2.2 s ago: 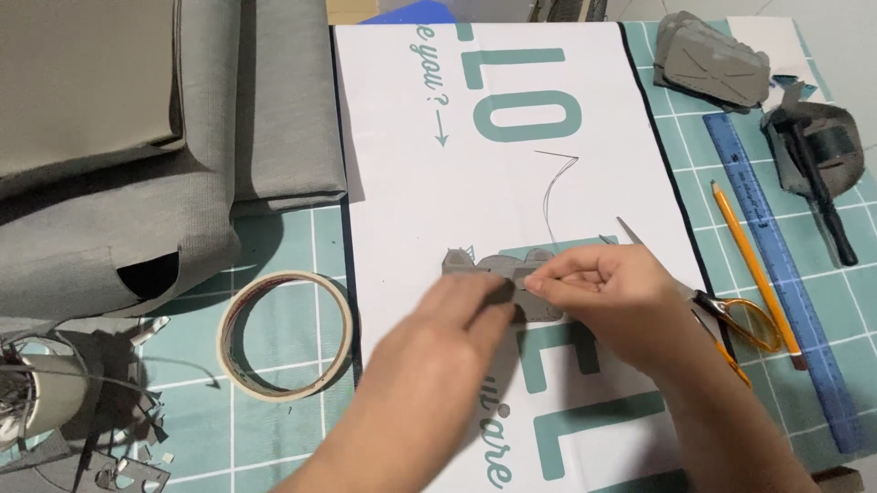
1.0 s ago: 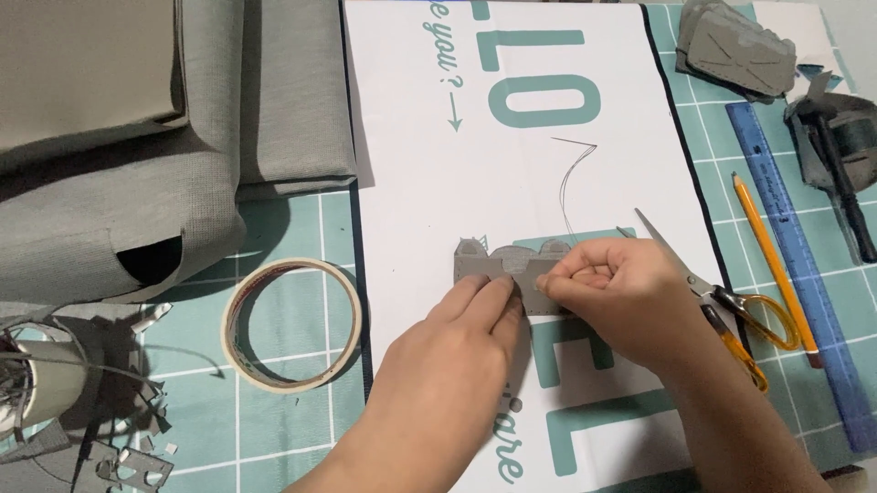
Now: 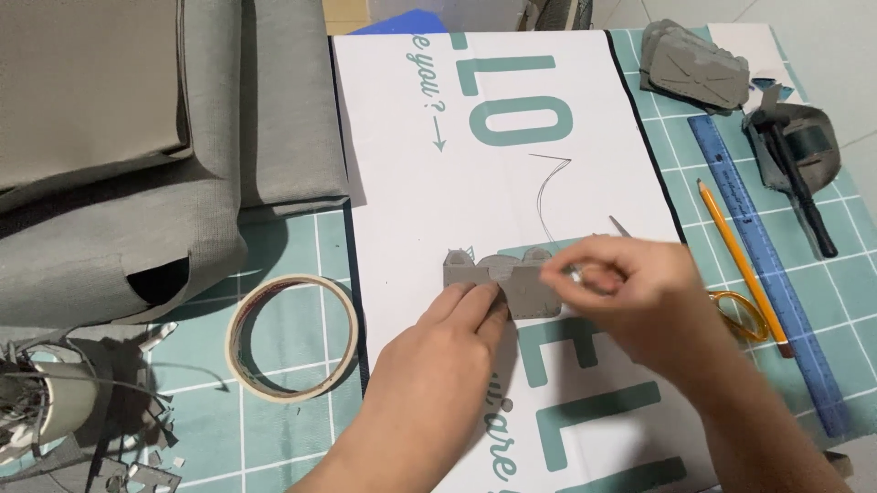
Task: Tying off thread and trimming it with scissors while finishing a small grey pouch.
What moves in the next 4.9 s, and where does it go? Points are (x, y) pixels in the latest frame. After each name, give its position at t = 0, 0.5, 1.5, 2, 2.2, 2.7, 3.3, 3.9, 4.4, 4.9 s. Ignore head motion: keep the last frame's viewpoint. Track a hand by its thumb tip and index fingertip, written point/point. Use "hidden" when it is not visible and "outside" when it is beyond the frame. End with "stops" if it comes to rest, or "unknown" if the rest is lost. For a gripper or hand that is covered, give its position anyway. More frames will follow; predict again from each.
tiny grey fabric cutout: (540, 275) (518, 286) (510, 356) (505, 397) (504, 410) (548, 349) (521, 321) (544, 267) stops
left hand: (457, 363)/(499, 314) (458, 358)/(500, 305) (471, 357)/(501, 308) (469, 365)/(497, 322) (483, 339)/(500, 302) (541, 339)/(544, 367) (513, 325)/(521, 337) (484, 298)/(485, 312) (477, 293)/(478, 321) (470, 298)/(460, 292)
right hand: (551, 284)/(553, 281) (530, 296)/(528, 291) (526, 320)/(523, 300) (515, 415)/(513, 393) (514, 415)/(517, 401) (558, 364)/(555, 351) (566, 400)/(565, 322) (552, 275)/(549, 267) (553, 277)/(549, 272) (551, 275)/(552, 274)

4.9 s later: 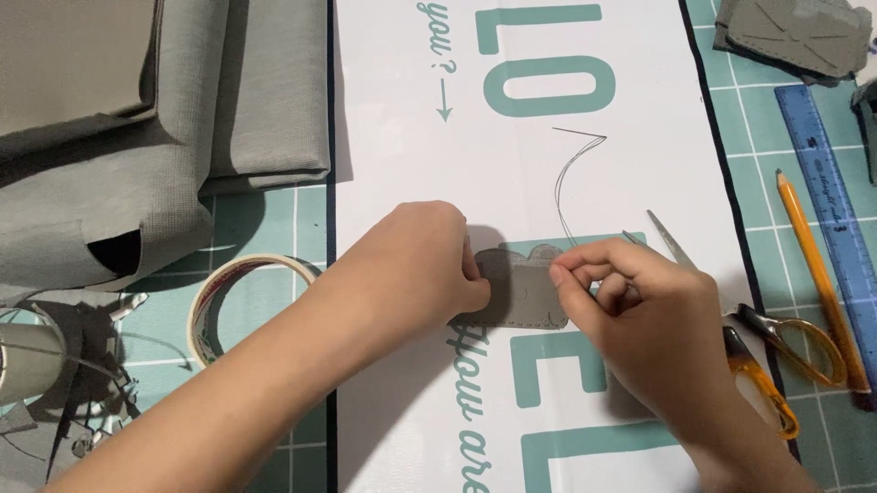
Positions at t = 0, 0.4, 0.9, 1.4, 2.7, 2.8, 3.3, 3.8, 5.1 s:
tiny grey fabric cutout: (550, 266) (550, 266) (553, 265) (538, 268) hidden hidden (563, 310) (557, 325) (516, 349)
left hand: (454, 294)/(434, 287) (460, 294)/(442, 273) (488, 272)/(453, 299) (490, 292)/(430, 297) (493, 293)/(447, 294) (491, 293)/(447, 293) (463, 272)/(425, 312) (501, 369)/(465, 389) (501, 368)/(501, 340)
right hand: (560, 274)/(561, 273) (562, 272)/(563, 274) (564, 275)/(560, 274) (545, 285)/(550, 274) (518, 296)/(570, 288) (517, 298)/(572, 286) (573, 320)/(579, 323) (567, 349)/(571, 328) (535, 364)/(511, 363)

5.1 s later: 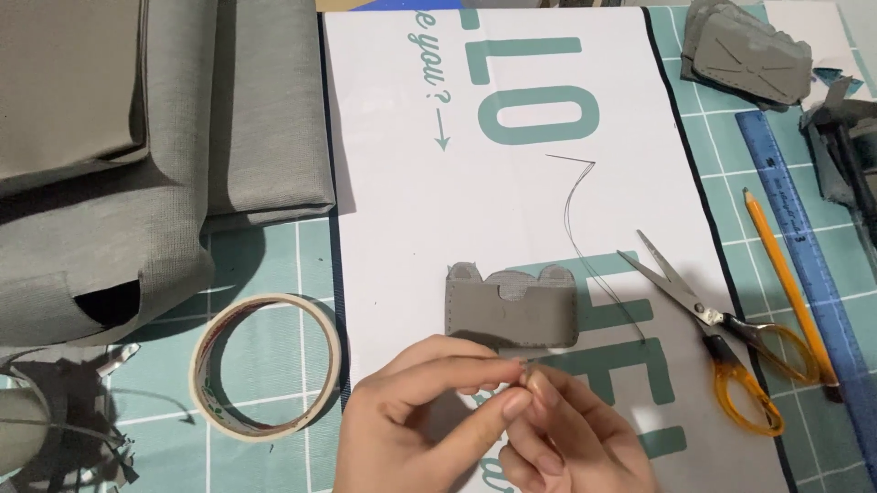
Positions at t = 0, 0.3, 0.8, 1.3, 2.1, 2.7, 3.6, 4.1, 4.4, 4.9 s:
tiny grey fabric cutout: (528, 373) (525, 374) (528, 389) (531, 393) (575, 420) (553, 423) (538, 412) stops
left hand: (525, 398)/(523, 370) (518, 394)/(519, 374) (519, 398)/(523, 388) (519, 400)/(520, 401) (524, 410)/(527, 396) (550, 433)/(541, 411) (505, 401)/(514, 432) (491, 403)/(514, 444) (517, 412)/(527, 431) (522, 413)/(516, 415)
right hand: (541, 384)/(516, 383) (539, 381)/(528, 408) (542, 402)/(548, 421) (552, 402)/(540, 386) (588, 430)/(579, 423) (573, 427)/(571, 440) (553, 451)/(538, 409) (563, 438)/(539, 422) (544, 415)/(537, 412) (544, 416)/(540, 412)

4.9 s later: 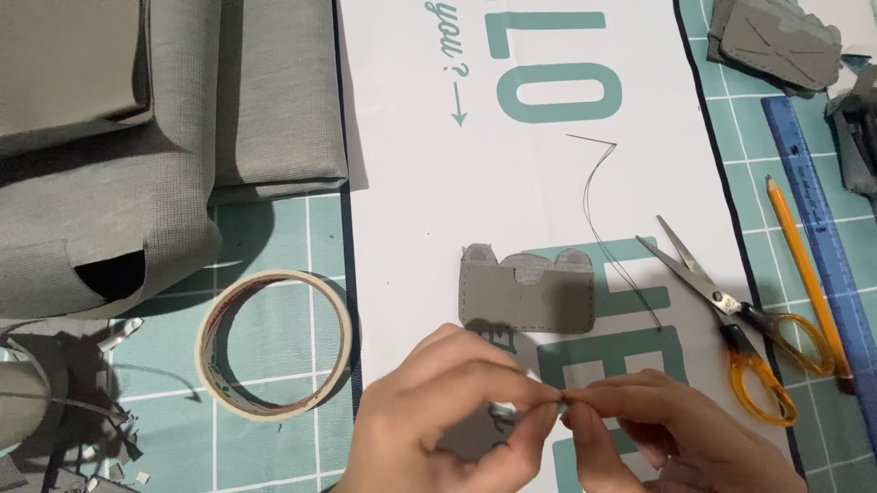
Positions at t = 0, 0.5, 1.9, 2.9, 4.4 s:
tiny grey fabric cutout: (563, 403) (570, 405) (562, 387) (561, 379) (547, 363)
left hand: (552, 401)/(547, 403) (560, 405)/(560, 410) (545, 390)/(547, 401) (545, 388)/(546, 385) (528, 368)/(533, 361)
right hand: (565, 404)/(560, 399) (588, 407)/(575, 408) (584, 401)/(573, 377) (584, 407)/(579, 374) (550, 395)/(548, 355)

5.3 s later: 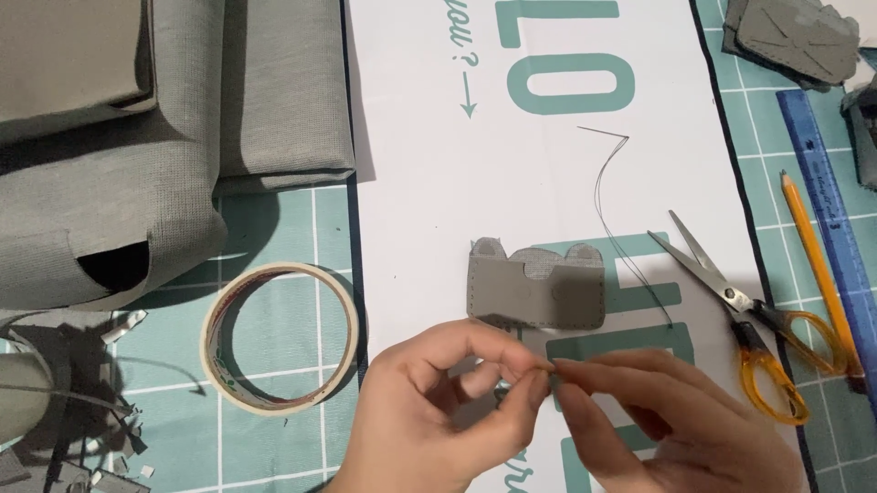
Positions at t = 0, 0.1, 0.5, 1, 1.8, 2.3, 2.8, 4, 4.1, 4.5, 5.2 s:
tiny grey fabric cutout: (552, 373) (555, 377) (562, 385) (569, 371) (571, 392) (571, 313) (549, 304) stops
left hand: (542, 378)/(539, 371) (546, 382)/(540, 378) (548, 388)/(544, 385) (546, 386)/(552, 377) (560, 388)/(558, 406) (518, 341)/(527, 310) (510, 367)/(536, 322) (500, 360)/(537, 301) (502, 358)/(539, 301) stops
right hand: (558, 387)/(556, 371) (555, 382)/(557, 374) (571, 393)/(566, 379) (586, 386)/(580, 376) (575, 404)/(577, 388) (584, 321)/(589, 307) (563, 310)/(568, 307) (558, 308)/(571, 300) (561, 309)/(576, 300) (557, 309)/(568, 308) (560, 308)/(567, 306)

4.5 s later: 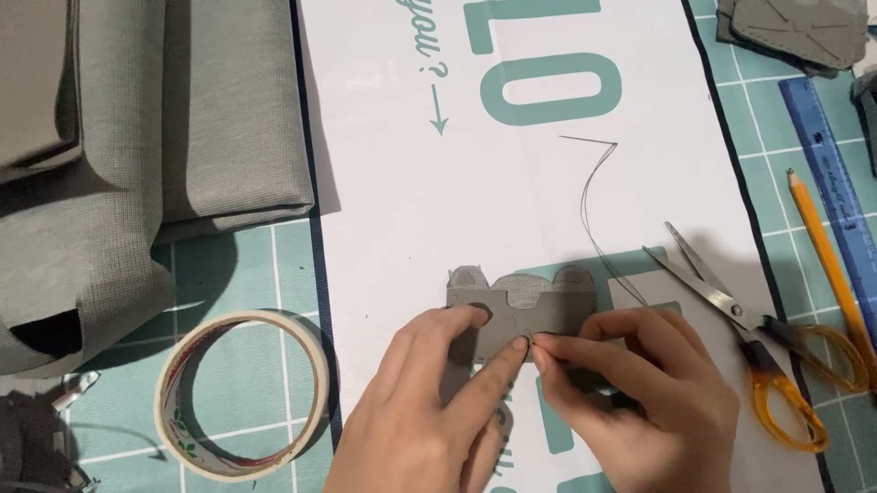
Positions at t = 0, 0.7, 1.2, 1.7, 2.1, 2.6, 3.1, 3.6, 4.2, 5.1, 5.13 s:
left hand: (483, 398)/(521, 340) (486, 398)/(522, 340) (489, 398)/(521, 342) (488, 396)/(522, 339) (485, 398)/(523, 340) (486, 402)/(519, 340) (476, 381)/(495, 363) (495, 396)/(531, 353) (490, 395)/(529, 350) (489, 389)/(519, 343) (488, 388)/(520, 343)
right hand: (540, 341)/(550, 340) (543, 340)/(549, 338) (544, 342)/(552, 344) (540, 345)/(544, 333) (538, 342)/(536, 339) (546, 346)/(543, 337) (581, 343)/(584, 341) (554, 350)/(552, 345) (558, 351)/(549, 345) (541, 358)/(541, 346) (538, 358)/(542, 346)

